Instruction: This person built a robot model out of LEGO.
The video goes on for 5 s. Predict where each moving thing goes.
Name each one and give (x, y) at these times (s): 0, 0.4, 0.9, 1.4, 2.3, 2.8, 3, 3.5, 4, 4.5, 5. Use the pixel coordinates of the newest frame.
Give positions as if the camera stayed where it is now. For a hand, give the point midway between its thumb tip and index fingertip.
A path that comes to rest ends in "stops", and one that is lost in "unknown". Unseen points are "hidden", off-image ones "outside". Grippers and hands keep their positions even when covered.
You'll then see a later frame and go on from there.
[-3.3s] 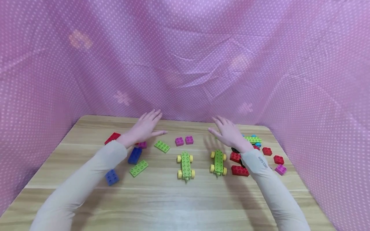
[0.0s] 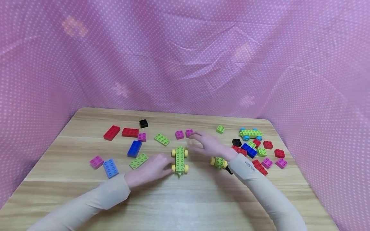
magenta square LEGO brick: (189, 133) (189, 133) (190, 133) (190, 135) (191, 136) (192, 138) (190, 140) (185, 146) (183, 149) (182, 151) (181, 152)
right hand: (187, 143) (189, 133) (188, 132) (189, 137) (188, 136) (189, 138) (187, 140) (182, 146) (180, 150) (180, 152) (179, 153)

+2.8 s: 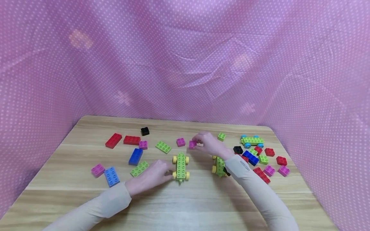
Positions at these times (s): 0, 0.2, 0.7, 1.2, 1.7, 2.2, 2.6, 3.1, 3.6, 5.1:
magenta square LEGO brick: (193, 144) (191, 146) (186, 152) (184, 156) (183, 158) stops
right hand: (190, 145) (188, 147) (183, 153) (181, 156) stops

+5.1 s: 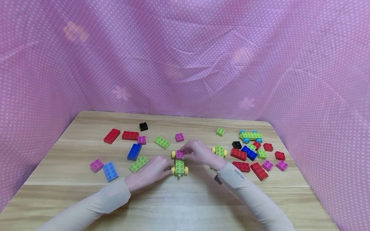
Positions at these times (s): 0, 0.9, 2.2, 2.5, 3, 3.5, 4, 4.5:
left hand: (172, 171) (172, 171) (172, 170) (171, 168) (163, 145) stops
right hand: (178, 154) (178, 155) (182, 161) stops

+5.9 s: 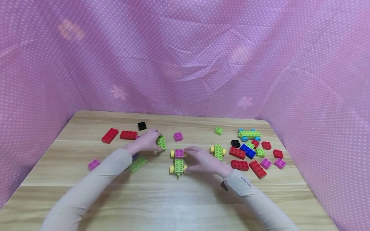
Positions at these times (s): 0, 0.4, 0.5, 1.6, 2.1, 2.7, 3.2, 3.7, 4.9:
lime green 2x4 LEGO plate: (162, 142) (161, 143) (162, 143) (170, 149) (174, 151) (177, 151) stops
left hand: (160, 143) (159, 143) (160, 143) (168, 149) (173, 151) (177, 150) stops

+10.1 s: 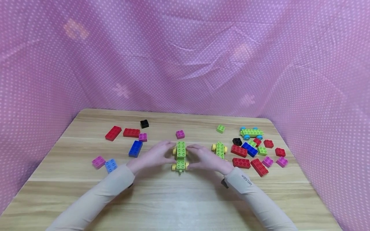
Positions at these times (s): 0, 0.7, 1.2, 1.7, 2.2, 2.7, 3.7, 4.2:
red square LEGO brick: (280, 152) (280, 152) (280, 152) (280, 152) (280, 152) (280, 152) (279, 152) (278, 140)
right hand: (183, 158) (184, 158) (187, 154) (208, 134) (238, 124) (264, 129) (276, 150) (272, 141)

